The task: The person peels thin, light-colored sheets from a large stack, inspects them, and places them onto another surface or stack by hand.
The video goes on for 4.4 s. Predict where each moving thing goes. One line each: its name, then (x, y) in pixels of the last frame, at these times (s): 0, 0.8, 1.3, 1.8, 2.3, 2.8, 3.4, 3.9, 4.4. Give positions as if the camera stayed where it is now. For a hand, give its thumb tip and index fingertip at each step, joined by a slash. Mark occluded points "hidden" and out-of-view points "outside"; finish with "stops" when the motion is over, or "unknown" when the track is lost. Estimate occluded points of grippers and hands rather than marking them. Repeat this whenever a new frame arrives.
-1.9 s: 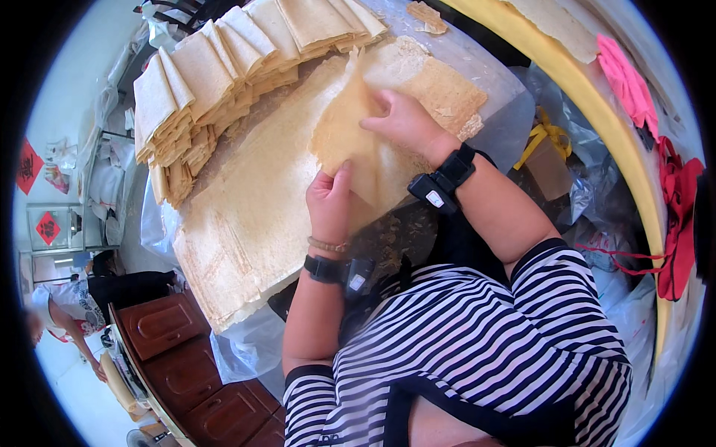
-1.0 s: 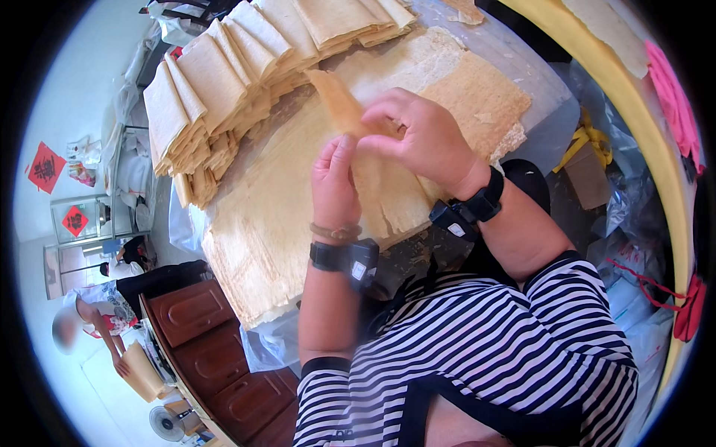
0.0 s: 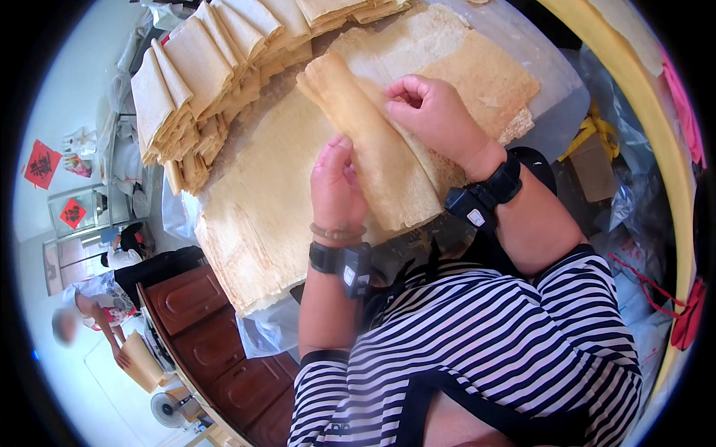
thin tan sheet with brown edge: (375, 151) (371, 160) (359, 175) (346, 184) (411, 160) (402, 139) (398, 140) (387, 153) (380, 172)
left hand: (341, 142)/(351, 132) (344, 117)/(349, 113) (305, 152)/(308, 144) (283, 167)/(282, 162) (395, 103)/(387, 92) (341, 100)/(344, 102) (359, 95)/(349, 103) (347, 148)/(309, 124) (380, 224)/(400, 203)
right hand: (389, 104)/(386, 95) (381, 106)/(383, 96) (398, 75)/(410, 81) (405, 79)/(402, 71) (410, 77)/(400, 67) (419, 83)/(413, 72) (419, 72)/(416, 56) (430, 63)/(434, 46) (449, 75)/(452, 52)

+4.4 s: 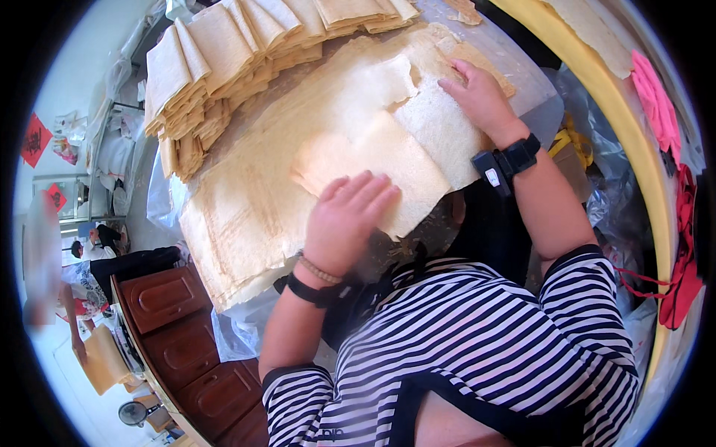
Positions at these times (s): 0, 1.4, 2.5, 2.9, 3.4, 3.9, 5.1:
thin tan sheet with brown edge: (375, 162) (373, 149) (342, 134) (332, 143) (285, 166) (268, 185) (186, 240)
thin pale cream sheet: hidden (441, 94) (439, 89) (409, 105) stops
left hand: (374, 207)/(394, 187) (368, 184)/(342, 132) (256, 137)/(265, 146) (265, 115)/(271, 127) (199, 159)/(202, 171) (178, 186)/(185, 191) (104, 213)/(110, 212)
right hand: (440, 83)/(444, 65) (451, 46)/(450, 41) (470, 34)/(473, 30) (376, 110)/(373, 79) (385, 135)/(376, 103) (355, 155)/(344, 128) (316, 158)/(294, 131)

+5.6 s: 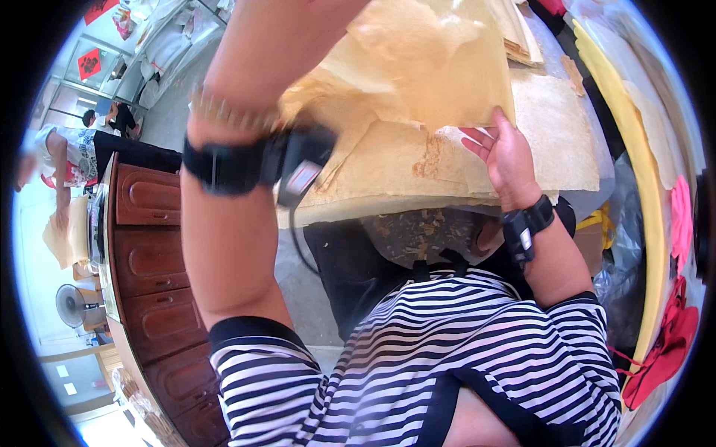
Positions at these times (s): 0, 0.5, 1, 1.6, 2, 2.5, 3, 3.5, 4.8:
thin tan sheet with brown edge: (403, 67) (370, 112) (349, 129) (341, 146) (397, 134) (378, 151) (333, 158) (344, 153) (346, 136)
left hand: outside (289, 141)/(252, 124) (252, 122)/(254, 120) (251, 161)/(250, 146) (259, 138)/(253, 123) (277, 235)/(282, 234) (284, 237)/(270, 204) (286, 230)/(287, 216) (323, 171)/(309, 148)
right hand: (491, 108)/(477, 105) (516, 120)/(497, 121) (467, 173)/(468, 122) (493, 132)/(487, 124) (573, 143)/(567, 140) (444, 191)/(431, 163) (332, 221)/(310, 197) (350, 207)/(335, 186) (385, 89)/(390, 105)

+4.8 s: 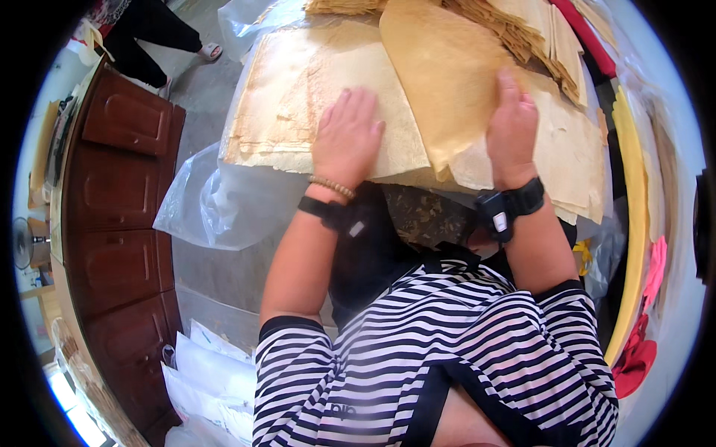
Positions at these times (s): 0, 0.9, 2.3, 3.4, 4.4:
thin tan sheet with brown edge: (431, 95) (448, 43) (478, 126) (486, 123) (457, 154)
left hand: (379, 122)/(370, 93) (315, 103)/(340, 89) (225, 117)/(235, 112) (485, 190)/(500, 156) (420, 185)/(437, 152)
right hand: (499, 73)/(486, 87) (415, 90)/(380, 59) (556, 201)/(555, 189) (573, 209)/(564, 203) (531, 209)/(517, 208)

